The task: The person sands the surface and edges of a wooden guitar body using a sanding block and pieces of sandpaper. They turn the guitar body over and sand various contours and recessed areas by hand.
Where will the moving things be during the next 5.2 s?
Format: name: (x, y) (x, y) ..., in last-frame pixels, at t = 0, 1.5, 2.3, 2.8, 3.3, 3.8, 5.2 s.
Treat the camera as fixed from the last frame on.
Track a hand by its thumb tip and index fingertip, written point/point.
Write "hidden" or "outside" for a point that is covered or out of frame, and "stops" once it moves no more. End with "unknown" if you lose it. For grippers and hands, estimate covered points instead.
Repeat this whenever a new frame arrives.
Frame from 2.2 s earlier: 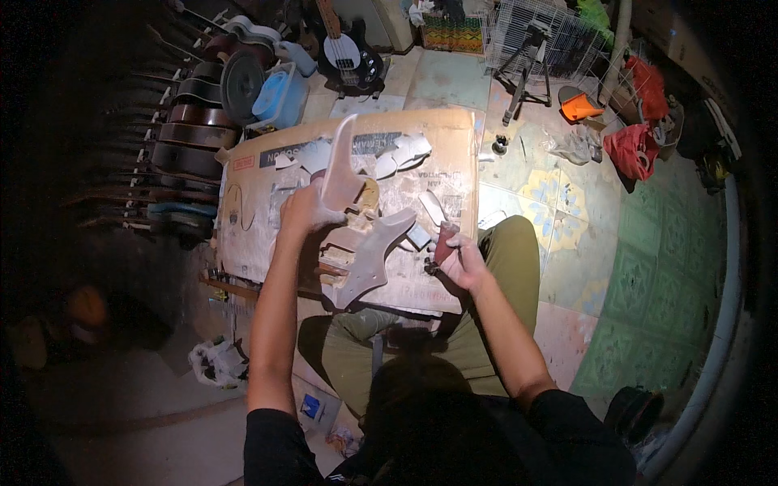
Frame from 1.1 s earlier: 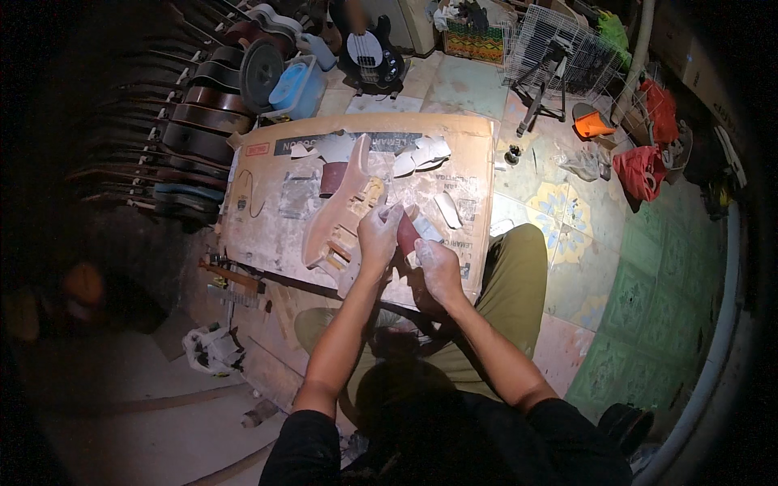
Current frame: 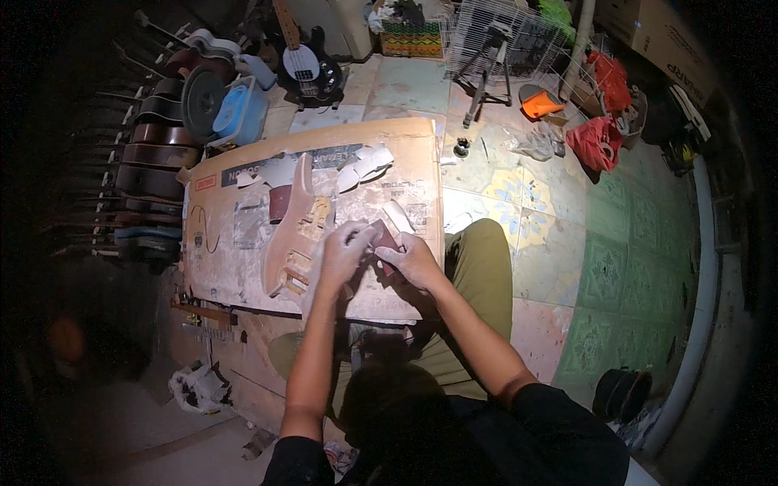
unfinished wooden guitar body: (300, 237) (311, 246) (310, 242) (315, 245) (318, 244) (317, 241) (311, 242)
folded reddish sandpaper piece: (384, 241) (396, 255) (363, 248) (372, 241) (378, 236) stops
left hand: (362, 229)/(363, 229) (310, 253)/(294, 233) (315, 248)/(297, 226) (307, 239)/(299, 233) (297, 231)/(297, 229) (310, 235)/(300, 228) (316, 242)/(295, 225)
right hand: (376, 255)/(377, 251) (392, 248)/(398, 253) (370, 257)/(362, 249) (378, 255)/(372, 249) (378, 251)/(375, 248) stops

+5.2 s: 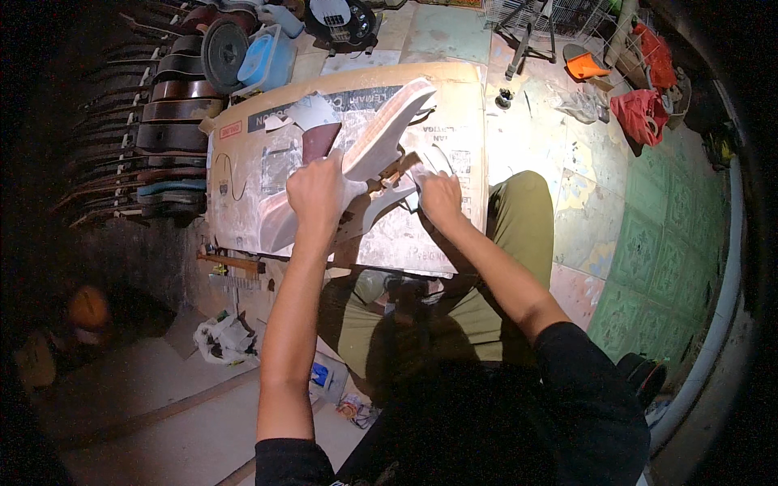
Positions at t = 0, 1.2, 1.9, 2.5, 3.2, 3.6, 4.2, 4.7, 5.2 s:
left hand: (355, 184)/(332, 167) (362, 184)/(336, 167) (335, 174)/(335, 172) (357, 183)/(335, 165) (355, 184)/(331, 166) (357, 184)/(334, 165) (355, 185)/(332, 166) stops
right hand: (424, 194)/(419, 191) (425, 199)/(420, 195) (434, 202)/(425, 187) (421, 199)/(418, 188) (429, 180)/(423, 177) (419, 189)/(416, 188) (432, 195)/(422, 182) (426, 194)/(416, 172) (427, 192)/(420, 184)

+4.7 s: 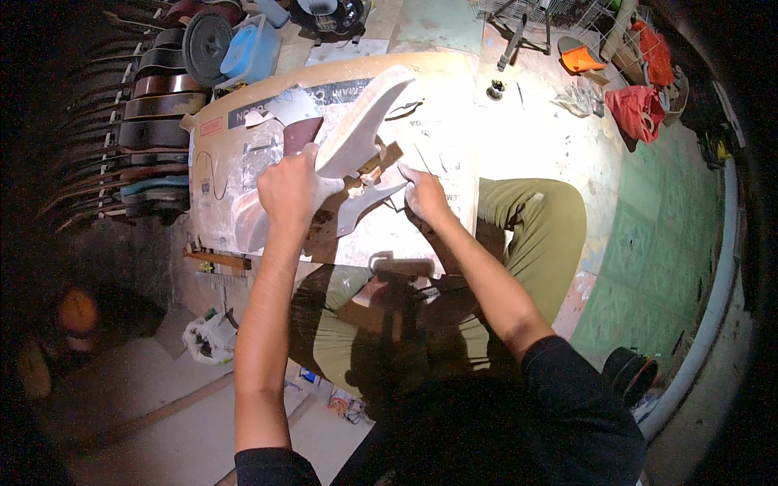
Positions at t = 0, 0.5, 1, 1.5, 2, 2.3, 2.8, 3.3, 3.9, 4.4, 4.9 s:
unfinished wooden guitar body: (326, 180) (328, 182) (333, 183) (330, 186) (327, 183) (326, 186) (325, 183) (319, 172) (302, 182) (303, 204) (298, 232)
folded reddish sandpaper piece: (406, 174) (403, 172) (408, 169) (397, 184) (401, 168) (390, 180) (391, 182) (386, 186) (429, 174) (407, 156) (375, 157)
left hand: (333, 185)/(309, 166) (331, 184)/(307, 165) (335, 185)/(312, 167) (310, 170)/(311, 170) (329, 183)/(309, 169) (332, 188)/(307, 170) (333, 185)/(307, 167) (316, 159)/(303, 145) (303, 177)/(285, 158) (302, 229)/(295, 215) (263, 244)/(247, 237)
right hand: (412, 191)/(402, 168) (412, 189)/(406, 181) (420, 185)/(413, 178) (407, 204)/(402, 202) (409, 177)/(405, 177) (407, 200)/(396, 192) (404, 202)/(396, 197) (395, 212)/(387, 205) (429, 192)/(429, 168) (403, 183)/(403, 137) (380, 186)/(364, 148)

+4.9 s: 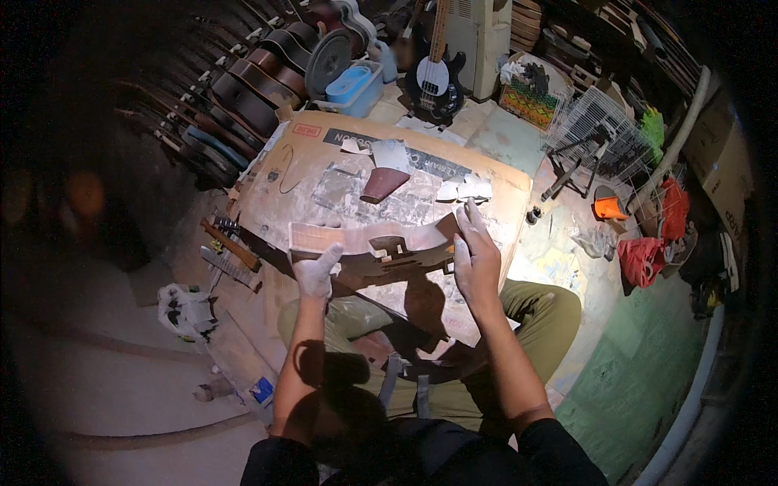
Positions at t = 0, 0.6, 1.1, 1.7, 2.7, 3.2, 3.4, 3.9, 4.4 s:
unfinished wooden guitar body: (379, 245) (388, 254) (404, 264) (404, 282) (418, 292) (403, 290) (401, 287) (403, 288) (413, 284)
folded reddish sandpaper piece: (463, 219) (432, 233) (467, 234) (499, 236) (463, 285) (482, 260) (455, 280) (437, 275) (442, 268)
left hand: (342, 241)/(328, 229) (370, 254)/(353, 253) (416, 279)/(402, 275) (452, 348)/(436, 339) (445, 392)/(441, 377) (405, 375)/(395, 366) (404, 370)/(393, 364) (402, 362)/(391, 358) (399, 345)/(389, 342)
right hand: (457, 240)/(458, 209) (452, 247)/(431, 222) (478, 260)/(461, 232) (507, 274)/(493, 233) (500, 307)/(481, 278) (487, 303)/(477, 267) (474, 310)/(459, 271) (461, 305)/(452, 261) (463, 295)/(450, 257)

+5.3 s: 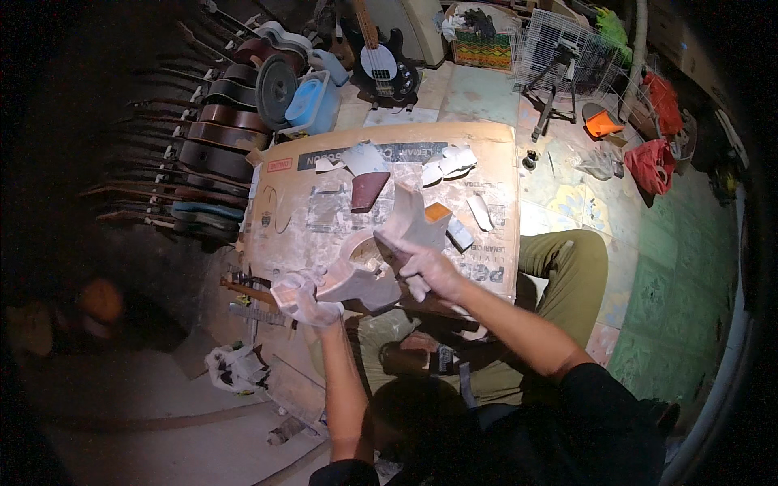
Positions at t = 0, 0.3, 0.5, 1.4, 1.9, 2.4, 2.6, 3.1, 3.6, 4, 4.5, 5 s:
unfinished wooden guitar body: (365, 265) (363, 264) (378, 256) (399, 271) (398, 266) (386, 246) (378, 248) (389, 241) stops
folded reddish sandpaper piece: (388, 249) (385, 247) (406, 236) (455, 199) (454, 225) (467, 210) (453, 211) (458, 202) (467, 211) (461, 202) (457, 198) (463, 201)
left hand: (313, 279)/(310, 280) (314, 275)/(309, 276) (311, 278)/(308, 278) (353, 298)/(339, 299) (356, 298)/(340, 295) (322, 259)/(302, 243) (328, 260)/(288, 268) (441, 213)/(439, 208) (444, 212)/(444, 209) (442, 216)/(440, 207) stops
right hand: (415, 258)/(401, 221) (409, 260)/(391, 230) (412, 260)/(395, 225) (478, 237)/(455, 199) (474, 246)/(446, 217) (479, 245)/(460, 202) (469, 245)/(445, 202) (477, 231)/(451, 193) (490, 245)/(464, 211) (488, 240)/(463, 210) (483, 237)/(458, 213) (476, 240)/(456, 203)

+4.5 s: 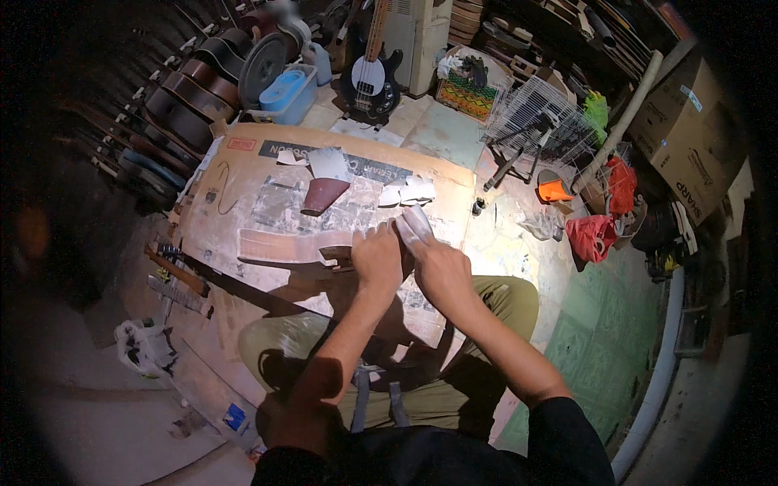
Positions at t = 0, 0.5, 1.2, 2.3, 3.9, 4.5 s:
unfinished wooden guitar body: (334, 250) (334, 253) (320, 256) (325, 240) (315, 291) (339, 311)
folded reddish sandpaper piece: (412, 225) (417, 229) (410, 249) (458, 272) (389, 271) (384, 298)
left hand: (388, 238)/(389, 229) (388, 243)/(387, 233) (382, 240)/(380, 230) (408, 240)/(384, 228) (363, 274)/(362, 263) (372, 338)/(369, 327)
right hand: (427, 266)/(409, 239) (420, 267)/(410, 230) (415, 276)/(409, 234) (458, 294)/(448, 266) (397, 288)/(385, 269) (393, 313)/(380, 296)

